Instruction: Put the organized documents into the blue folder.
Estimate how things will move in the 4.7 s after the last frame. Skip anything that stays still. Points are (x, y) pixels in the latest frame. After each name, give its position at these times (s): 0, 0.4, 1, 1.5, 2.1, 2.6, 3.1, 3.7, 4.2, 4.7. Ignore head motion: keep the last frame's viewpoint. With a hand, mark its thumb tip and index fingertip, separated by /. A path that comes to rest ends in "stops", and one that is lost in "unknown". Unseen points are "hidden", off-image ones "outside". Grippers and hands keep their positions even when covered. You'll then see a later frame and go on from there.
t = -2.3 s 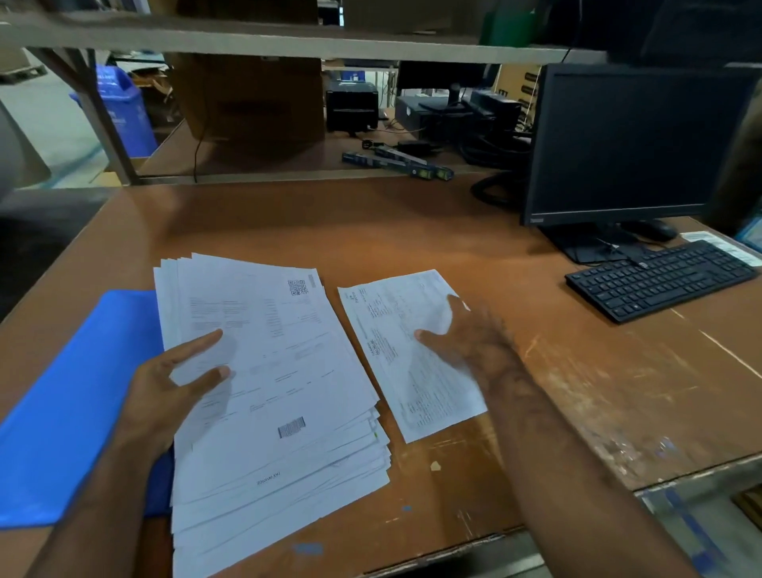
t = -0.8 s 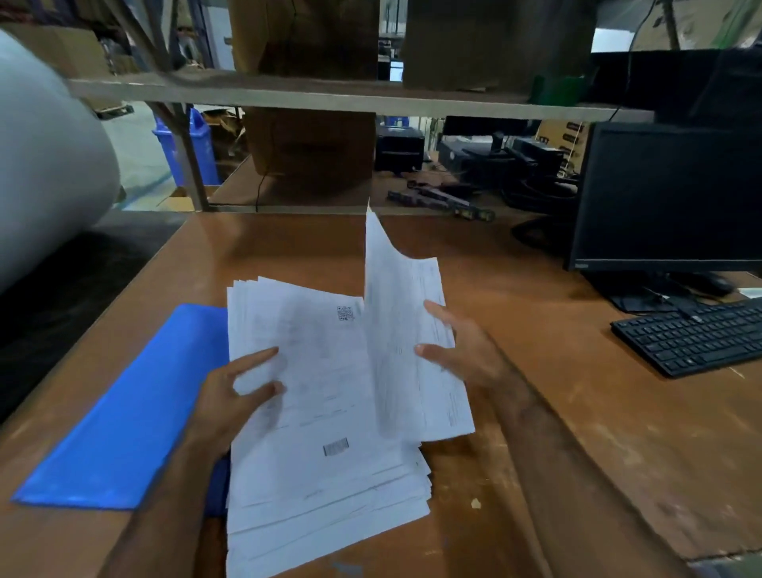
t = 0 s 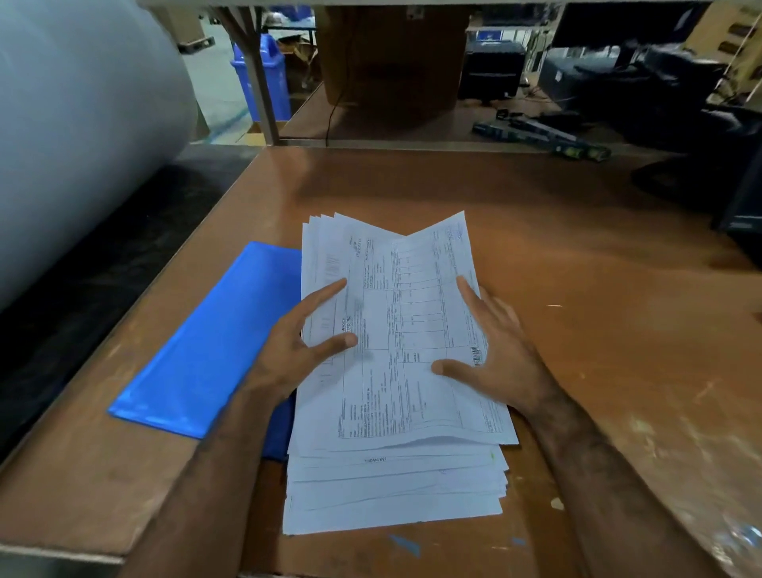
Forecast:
stack of printed documents: (387, 399) (395, 378) (466, 260) (503, 266) (523, 266) (516, 248) (519, 241) (524, 230) (524, 227) (529, 232)
printed paper sheet: (411, 334) (395, 336) hidden hidden hidden hidden hidden hidden hidden hidden
left hand: (356, 337)/(346, 283) (347, 335)/(356, 316) (402, 225)/(426, 178) (435, 265)/(465, 201) (455, 266)/(475, 227) (490, 299)/(475, 210) (459, 298)/(453, 215) (446, 298)/(456, 220) (458, 299)/(457, 215) (470, 237)/(398, 148)
right hand: (431, 361)/(463, 275) (431, 343)/(444, 284) (541, 254)/(536, 203) (561, 277)/(592, 187) (569, 278)/(577, 219) (538, 313)/(584, 217) (546, 308)/(601, 227) (543, 313)/(594, 233) (540, 308)/(619, 221) (589, 235)/(714, 148)

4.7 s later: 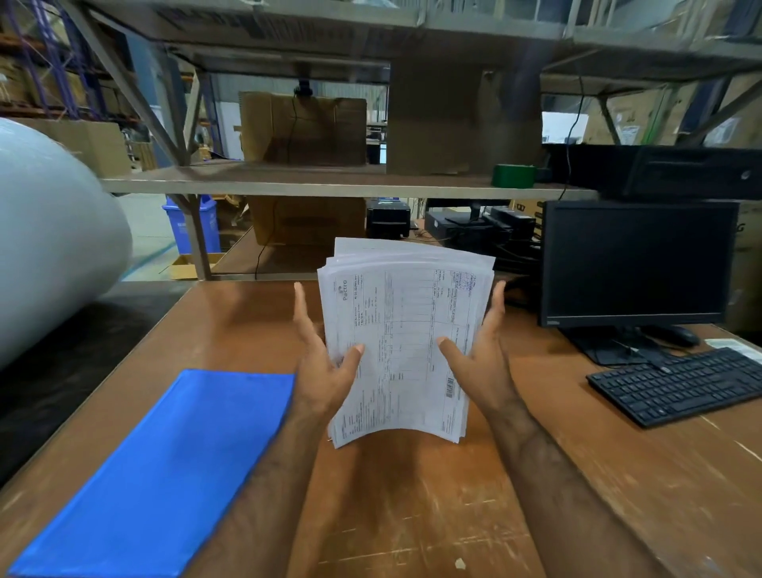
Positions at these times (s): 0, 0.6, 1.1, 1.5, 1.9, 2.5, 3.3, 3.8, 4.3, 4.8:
stack of printed documents: (402, 340) (399, 347) (397, 355) (398, 357) (398, 352) (400, 352) (404, 346) (409, 315) (408, 340) (400, 422)
left hand: (365, 347)/(310, 291) (368, 347)/(354, 321) (361, 336)/(359, 316) (361, 333)/(357, 309) (362, 337)/(360, 316) (358, 335)/(348, 315) (364, 369)/(362, 319) (368, 371)/(358, 316) (368, 403)/(364, 354) (362, 414)/(374, 386)
right hand: (441, 338)/(490, 285) (372, 268)/(389, 201) (344, 277)/(351, 225) (355, 290)/(344, 237) (423, 292)/(419, 259) (438, 345)/(449, 323) (437, 355)/(459, 306) (435, 357)/(449, 311) (432, 386)/(448, 337) (438, 412)/(425, 387)

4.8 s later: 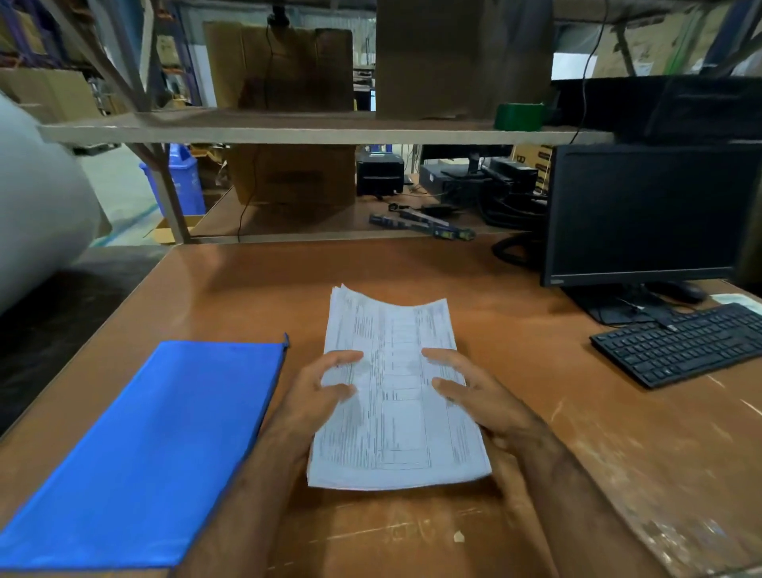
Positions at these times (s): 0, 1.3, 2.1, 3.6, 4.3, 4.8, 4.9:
stack of printed documents: (394, 393) (397, 334) (383, 388) (390, 358) (440, 320) stops
blue zip folder: (161, 446) (161, 446) (161, 446) (161, 446) (212, 430) (223, 433) (227, 433)
left hand: (354, 385)/(366, 356) (341, 366)/(364, 329) (348, 396)/(348, 345) (270, 375)/(250, 361) (284, 382)/(279, 393) (297, 383)/(290, 388) (298, 379)/(293, 386)
right hand: (435, 381)/(421, 356) (436, 330)/(425, 315) (418, 382)/(412, 351) (418, 364)/(426, 312) (461, 338)/(495, 288) (462, 341)/(496, 295) (462, 341)/(498, 295)

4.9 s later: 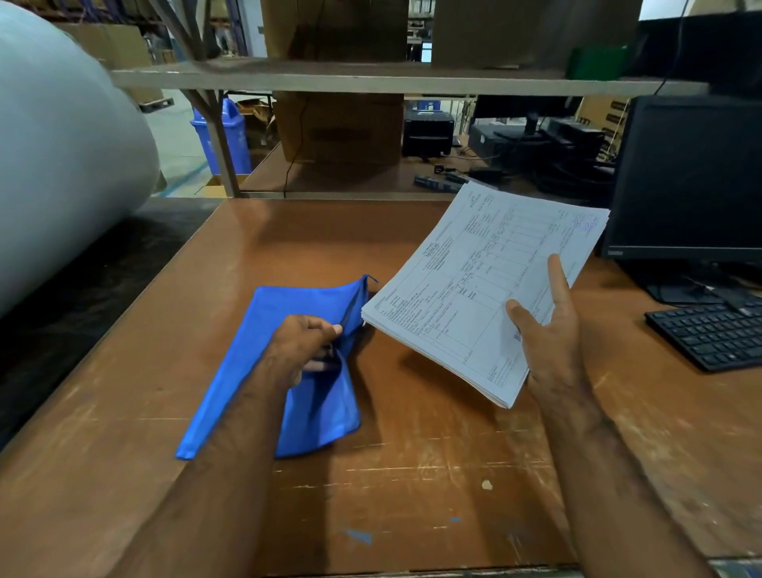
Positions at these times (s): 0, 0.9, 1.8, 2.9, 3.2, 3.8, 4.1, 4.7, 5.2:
stack of printed documents: (486, 284) (490, 292) (448, 361) (439, 353) (438, 353) (443, 351) (439, 359) stops
blue zip folder: (274, 369) (311, 364) (316, 348) (319, 343) (317, 339) (323, 350) (334, 350) (344, 359) (345, 359)
left hand: (340, 328)/(335, 334) (347, 315)/(350, 313) (382, 330)/(398, 311) (391, 319)/(394, 278) (390, 323)/(396, 272) (390, 323)/(402, 280) (404, 330)/(415, 287) (406, 326)/(413, 286) (410, 327)/(417, 286)
right hand: (507, 303)/(551, 257) (496, 310)/(542, 264) (465, 350)/(483, 315) (470, 344)/(462, 308) (470, 352)/(462, 316) (470, 334)/(468, 296) (459, 331)/(461, 297) (442, 335)/(441, 299) (440, 332)/(451, 289)

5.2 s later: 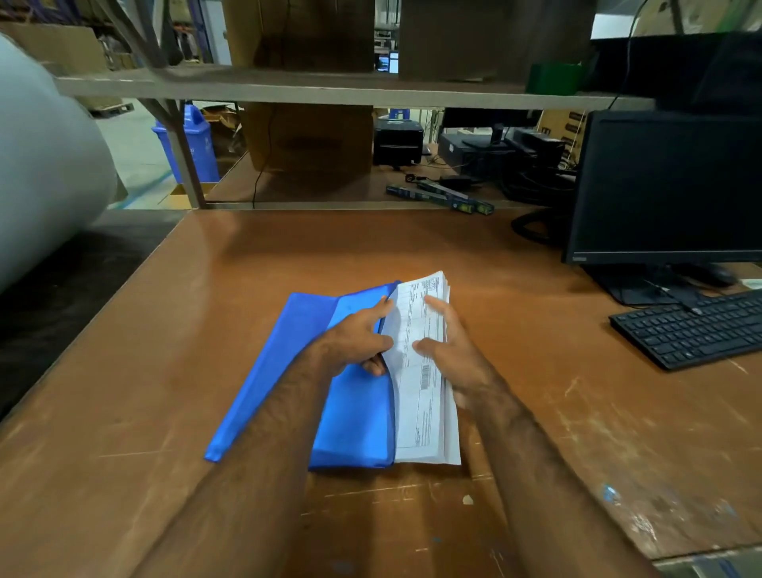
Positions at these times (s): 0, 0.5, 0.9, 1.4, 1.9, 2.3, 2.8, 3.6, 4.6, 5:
stack of printed documents: (419, 372) (416, 358) (397, 247) (407, 263) (431, 379) (424, 371) (422, 374) (418, 397) (427, 445) (422, 383)
blue zip folder: (319, 379) (326, 378) (372, 337) (351, 344) (335, 383) (334, 384) (330, 386) stops
paper sheet with QR code: hidden (458, 421) (424, 364) (444, 333) (484, 370) (521, 274) (553, 282) (476, 325) (447, 354) (445, 369)
left hand: (385, 341)/(392, 298) (376, 329)/(381, 288) (360, 252)/(353, 210) (351, 255)/(352, 209) (399, 352)/(409, 320) (394, 348)/(399, 314) (392, 350)/(396, 317) (377, 340)/(385, 305) (387, 342)/(393, 310) (386, 349)/(386, 306)
right hand: (416, 346)/(426, 300) (410, 349)/(405, 314) (377, 209)/(380, 205) (408, 253)/(404, 232) (471, 339)/(474, 330) (561, 269)/(577, 252) (584, 299)/(600, 294) (514, 317)/(531, 298) (470, 351)/(497, 328) (401, 352)/(411, 313)

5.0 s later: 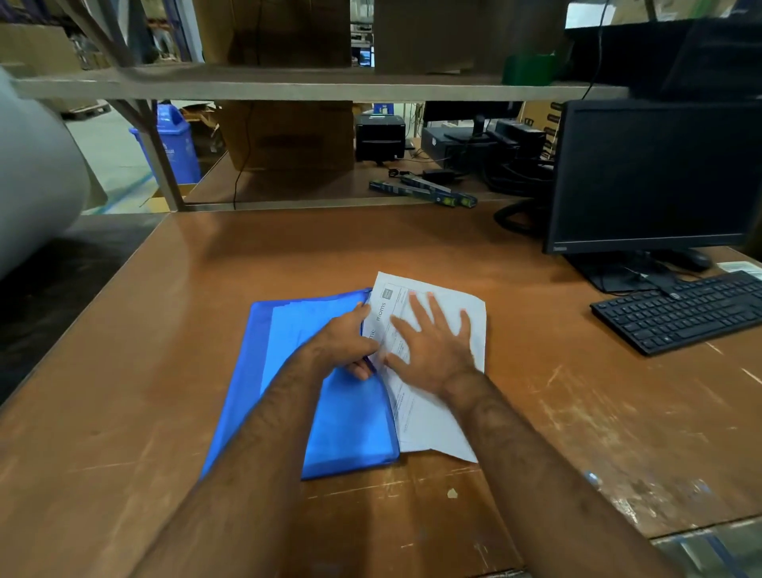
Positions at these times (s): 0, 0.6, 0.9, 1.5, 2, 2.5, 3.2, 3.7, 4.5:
stack of printed documents: (406, 379) (396, 297) (390, 304) (391, 340) (391, 371) (381, 319) (380, 283) (323, 278) (345, 277)
blue zip folder: (310, 385) (304, 386) (303, 389) (303, 390) (309, 384) (321, 370) (341, 350) (334, 353) (342, 348)
paper sheet with QR code: (429, 364) (432, 385) (422, 387) (418, 381) (394, 368) (382, 315) (377, 280) hidden hidden
left hand: (369, 346)/(368, 303) (371, 346)/(366, 303) (366, 349)/(368, 302) (361, 346)/(363, 306) (355, 337)/(355, 295) (341, 299)/(341, 254) (330, 277)/(324, 231) (290, 261)/(305, 223) (286, 262)/(287, 223)
right hand: (384, 349)/(394, 309) (375, 367)/(380, 323) (363, 356)/(360, 310) (438, 334)/(460, 324) (406, 329)/(426, 312) (387, 295)/(410, 298) (366, 276)/(373, 264) (301, 232)/(290, 206) (313, 247)/(307, 217)

